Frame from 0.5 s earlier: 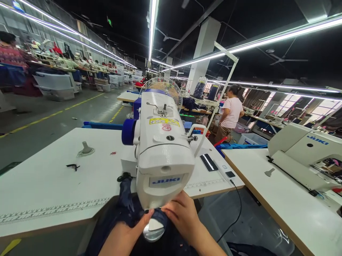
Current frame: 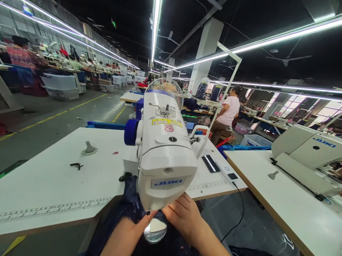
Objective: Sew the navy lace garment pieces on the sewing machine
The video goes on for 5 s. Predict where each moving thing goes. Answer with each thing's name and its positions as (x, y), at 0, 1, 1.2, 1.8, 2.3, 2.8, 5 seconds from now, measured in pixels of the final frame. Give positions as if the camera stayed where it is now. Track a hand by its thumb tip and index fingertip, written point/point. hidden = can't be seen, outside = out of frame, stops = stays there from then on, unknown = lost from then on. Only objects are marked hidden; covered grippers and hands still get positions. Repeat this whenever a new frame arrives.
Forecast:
navy lace garment: (142, 231) (143, 234) (143, 233) (146, 233) (151, 236) (150, 237) (139, 225)
left hand: (154, 208)/(149, 225) (153, 209)/(149, 217) (154, 209)/(150, 218) (150, 211)/(148, 223) (148, 210)/(128, 233) (148, 209)/(138, 233) unknown
right hand: (168, 209)/(161, 209) (164, 209)/(158, 210) (160, 206)/(162, 197) (167, 200)/(165, 197) (172, 205)/(171, 201) (172, 205)/(172, 201) (167, 208)/(169, 207)

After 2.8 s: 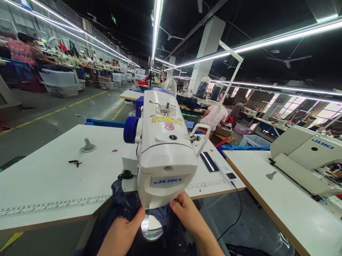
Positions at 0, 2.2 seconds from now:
navy lace garment: (149, 235) (137, 223)

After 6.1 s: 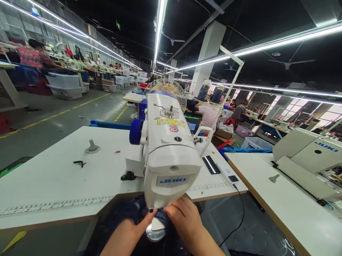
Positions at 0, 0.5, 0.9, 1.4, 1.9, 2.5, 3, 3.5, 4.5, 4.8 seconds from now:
navy lace garment: (151, 240) (151, 241) (151, 239) (151, 239) (152, 239) (153, 240) (160, 235) stops
left hand: (153, 214)/(150, 229) (154, 209)/(149, 233) (156, 210)/(146, 236) (155, 208)/(150, 226) (153, 209)/(152, 218) (153, 211)/(151, 223) unknown
right hand: (169, 212)/(163, 211) (167, 210)/(160, 207) (172, 206)/(169, 209) (165, 211)/(160, 206) (165, 206)/(162, 203) (163, 207)/(162, 196) (164, 207)/(167, 200) (172, 204)/(171, 200) stops

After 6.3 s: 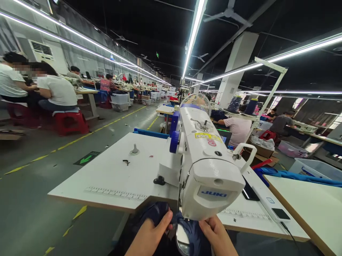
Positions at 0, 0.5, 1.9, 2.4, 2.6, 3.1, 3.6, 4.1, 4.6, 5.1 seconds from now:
navy lace garment: (168, 235) (167, 235) outside (190, 247) (188, 242) (189, 244) (187, 248) stops
left hand: (171, 208)/(172, 221) (170, 215)/(171, 225) (180, 236)/(175, 248) (186, 210)/(183, 218) (186, 215)/(182, 222) (187, 216)/(179, 234) (187, 217)/(181, 231) (187, 219)/(176, 241) (188, 215)/(182, 231) (187, 215)/(175, 233)
right hand: (200, 217)/(194, 204) (200, 217)/(195, 207) (202, 240)/(204, 248) (206, 179)/(205, 180) (202, 173)/(202, 171) (206, 199)/(203, 202) (199, 221)/(195, 220) (197, 219)/(193, 218) (205, 221)/(200, 217) (193, 217)/(192, 221)

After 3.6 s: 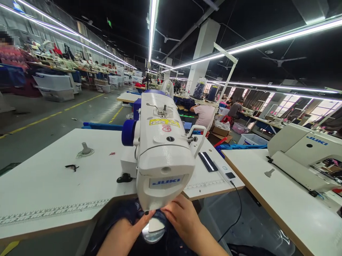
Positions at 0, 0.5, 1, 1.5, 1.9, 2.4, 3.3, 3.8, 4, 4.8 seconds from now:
navy lace garment: (152, 240) (151, 241) (152, 243) (151, 243) (156, 240) (159, 237) (155, 239) (155, 239) (147, 241) (141, 247)
left hand: (153, 210)/(147, 226) (153, 212)/(142, 238) (154, 208)/(148, 225) (152, 209)/(138, 233) (151, 205)/(150, 213) (148, 206)/(134, 230) (148, 205)/(134, 232) (147, 203)/(140, 224) (145, 203)/(139, 222) (121, 210)/(132, 215)
right hand: (165, 210)/(161, 210) (163, 208)/(159, 209) (171, 207)/(166, 206) (158, 208)/(158, 212) (155, 208)/(156, 190) (170, 206)/(167, 200) (172, 206)/(170, 202) (172, 206)/(169, 203) (169, 208)/(166, 203) (165, 205)/(164, 203)

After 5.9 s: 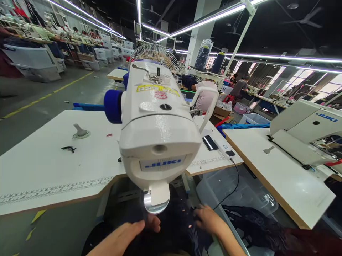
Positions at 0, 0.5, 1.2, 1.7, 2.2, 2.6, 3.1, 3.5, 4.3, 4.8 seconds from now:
navy lace garment: (168, 235) (158, 232) (160, 217) (159, 208) (158, 210) (161, 212) (157, 214) (155, 215) (163, 208) (163, 209)
right hand: (196, 220)/(189, 219) (168, 216)/(162, 218) unknown

